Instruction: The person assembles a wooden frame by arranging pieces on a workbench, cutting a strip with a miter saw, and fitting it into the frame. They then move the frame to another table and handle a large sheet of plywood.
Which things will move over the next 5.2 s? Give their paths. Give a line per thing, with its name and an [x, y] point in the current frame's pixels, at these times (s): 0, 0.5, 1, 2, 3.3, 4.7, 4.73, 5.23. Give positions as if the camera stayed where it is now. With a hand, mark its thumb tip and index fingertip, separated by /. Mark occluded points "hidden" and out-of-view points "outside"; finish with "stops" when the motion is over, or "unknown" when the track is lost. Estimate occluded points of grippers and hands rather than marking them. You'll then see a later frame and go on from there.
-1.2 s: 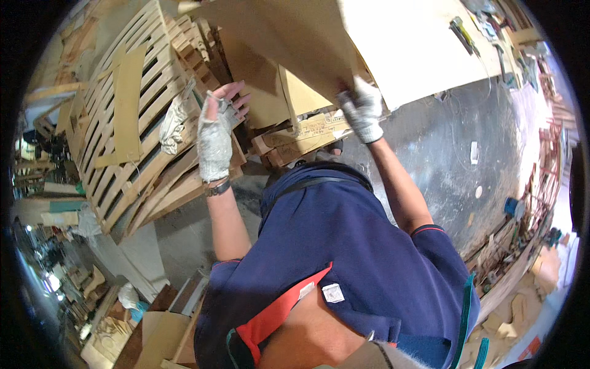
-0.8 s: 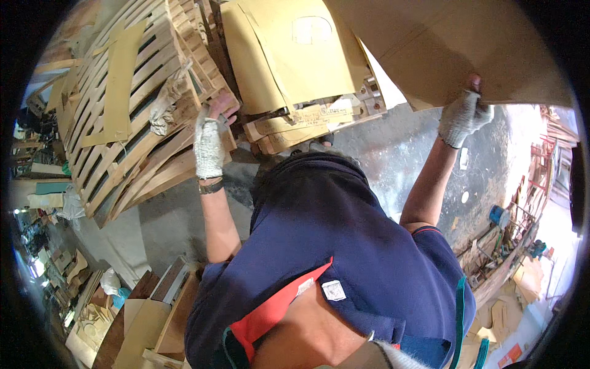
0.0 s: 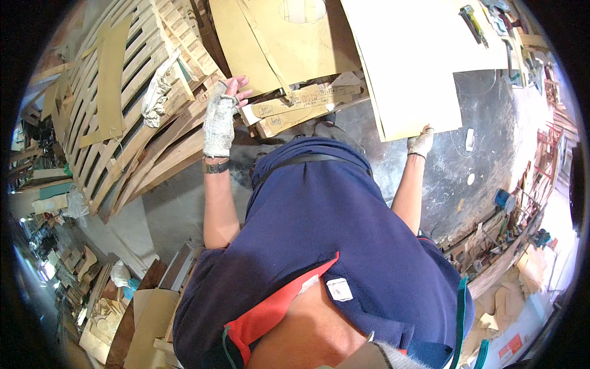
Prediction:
large tan cardboard template with handwriting: [404, 65] [401, 60] [398, 55] [404, 71] [406, 59] [242, 7] [246, 8] [259, 46]
left hand: [231, 81]/[242, 79] [244, 81]/[254, 77] [268, 79]/[276, 79] [374, 126]/[389, 106] [405, 109]/[424, 112] [92, 133]/[95, 125] [98, 132]/[101, 125] [139, 144]/[141, 140]
right hand: [428, 123]/[424, 116] [408, 121]/[410, 118] [418, 130]/[417, 126] [408, 150]/[401, 136] [422, 150]/[407, 130] [482, 41]/[483, 39] [479, 38]/[480, 36] [385, 47]/[390, 41]

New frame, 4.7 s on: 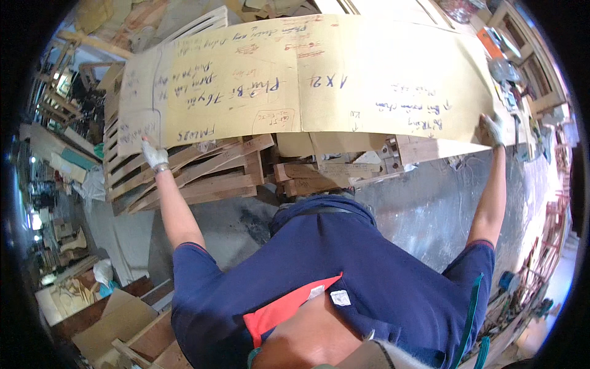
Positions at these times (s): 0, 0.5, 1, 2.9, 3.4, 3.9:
large tan cardboard template with handwriting: [299, 77] [299, 113] [296, 110] hidden [337, 27] [192, 48]
left hand: [142, 135]/[146, 131] [173, 165]/[175, 162] [191, 156]/[194, 152] unknown
right hand: [482, 113]/[483, 111] [402, 129]/[407, 123] [396, 137]/[389, 137] [570, 163]/[562, 144] [421, 131]/[404, 119] [444, 64]/[439, 58]

